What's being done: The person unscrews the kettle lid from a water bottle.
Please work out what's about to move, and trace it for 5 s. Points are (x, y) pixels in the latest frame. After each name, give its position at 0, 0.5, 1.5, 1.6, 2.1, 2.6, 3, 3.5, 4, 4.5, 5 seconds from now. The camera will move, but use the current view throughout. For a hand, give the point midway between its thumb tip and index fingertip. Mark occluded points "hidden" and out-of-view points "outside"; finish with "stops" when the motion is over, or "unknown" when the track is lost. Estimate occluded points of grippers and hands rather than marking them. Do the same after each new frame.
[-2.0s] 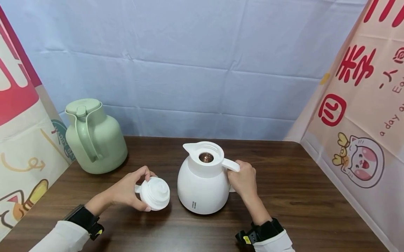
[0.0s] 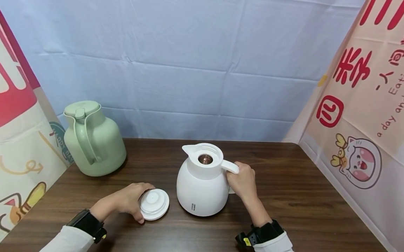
white kettle lid: (154, 204) (154, 204) (164, 181) (166, 178) (174, 169) (177, 160) (178, 155) stops
white kettle: (203, 183) (203, 183) (208, 162) (209, 159) (211, 152) (213, 146) (214, 142) stops
left hand: (155, 205) (155, 206) (166, 182) (167, 180) (176, 170) (180, 165) (181, 160) (181, 161) (180, 156) stops
right hand: (237, 173) (237, 173) (239, 154) (240, 152) (241, 145) (241, 140) (241, 139) (240, 138) (238, 136) (238, 139) (242, 153)

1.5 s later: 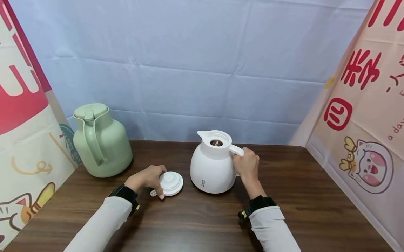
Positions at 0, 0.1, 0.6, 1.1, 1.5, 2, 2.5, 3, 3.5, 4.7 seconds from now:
white kettle lid: (170, 183) (172, 180) (180, 171) (183, 162) (184, 157) stops
white kettle: (213, 165) (214, 162) (217, 154) (219, 148) (220, 145) stops
left hand: (171, 184) (173, 182) (181, 172) (185, 167) (186, 162) (186, 163) (186, 158) (187, 159) (189, 159) (180, 164)
right hand: (245, 157) (246, 155) (247, 148) (246, 143) (247, 141) (246, 141) (244, 139) (244, 141) (248, 156) (230, 172)

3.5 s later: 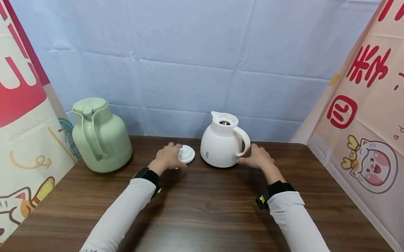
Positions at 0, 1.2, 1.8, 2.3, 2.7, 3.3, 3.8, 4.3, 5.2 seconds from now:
green kettle: (102, 138) (102, 138) (102, 138) (102, 138) (102, 138) (102, 138) (102, 137) (104, 137) (111, 140)
green kettle lid: (90, 105) (90, 105) (90, 105) (90, 105) (90, 105) (90, 105) (90, 105) (91, 105) (98, 107)
left hand: (189, 155) (180, 160) (159, 156) (142, 147) (129, 139) (104, 136) (102, 136) (100, 139) (99, 146)
right hand: (249, 153) (230, 169) (212, 170) (196, 171) (186, 173) (172, 179) (171, 179) (170, 179) (178, 180)

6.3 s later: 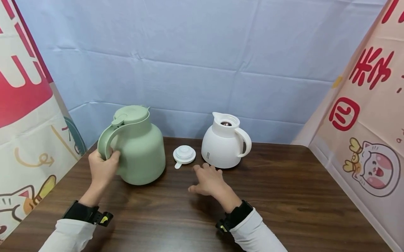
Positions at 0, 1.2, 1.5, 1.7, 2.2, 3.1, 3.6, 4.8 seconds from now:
green kettle: (138, 148) (160, 155) (166, 156) (171, 157) (184, 162) (203, 169) (206, 171) (206, 170)
green kettle lid: (131, 114) (156, 120) (162, 120) (168, 122) (183, 125) (205, 131) stops
left hand: (118, 156) (137, 162) (143, 162) (146, 163) (158, 164) (177, 170) (180, 172) (182, 173)
right hand: (195, 179) (215, 177) (219, 178) (222, 178) (233, 178) (244, 177) (244, 178) (243, 174)

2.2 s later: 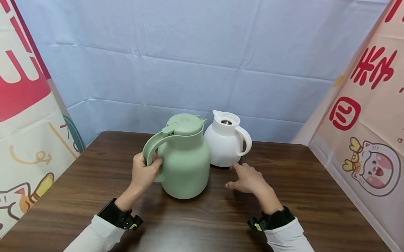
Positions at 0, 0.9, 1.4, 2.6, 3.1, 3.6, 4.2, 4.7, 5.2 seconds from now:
green kettle: (184, 160) (203, 168) stops
green kettle lid: (184, 124) (206, 131) (210, 132) (208, 131) (208, 131) (208, 131) (208, 131) (208, 131) (201, 130)
left hand: (158, 162) (177, 169) (180, 171) stops
right hand: (233, 177) (244, 176) (244, 176) (243, 173) (243, 155) (234, 142) (209, 135) (198, 129) (200, 135)

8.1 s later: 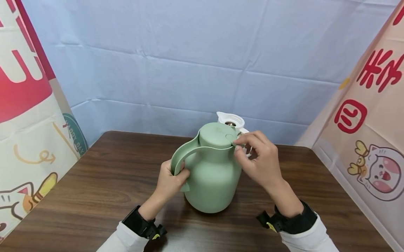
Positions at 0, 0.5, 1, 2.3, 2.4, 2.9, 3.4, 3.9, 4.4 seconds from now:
green kettle lid: (218, 134) (218, 134) (218, 134) (219, 136) (218, 137) (207, 135) (217, 131) (219, 132) (220, 133)
right hand: (241, 145) (244, 135) (238, 126) (207, 122) (204, 124) (199, 138) (213, 150) (242, 146) (246, 134)

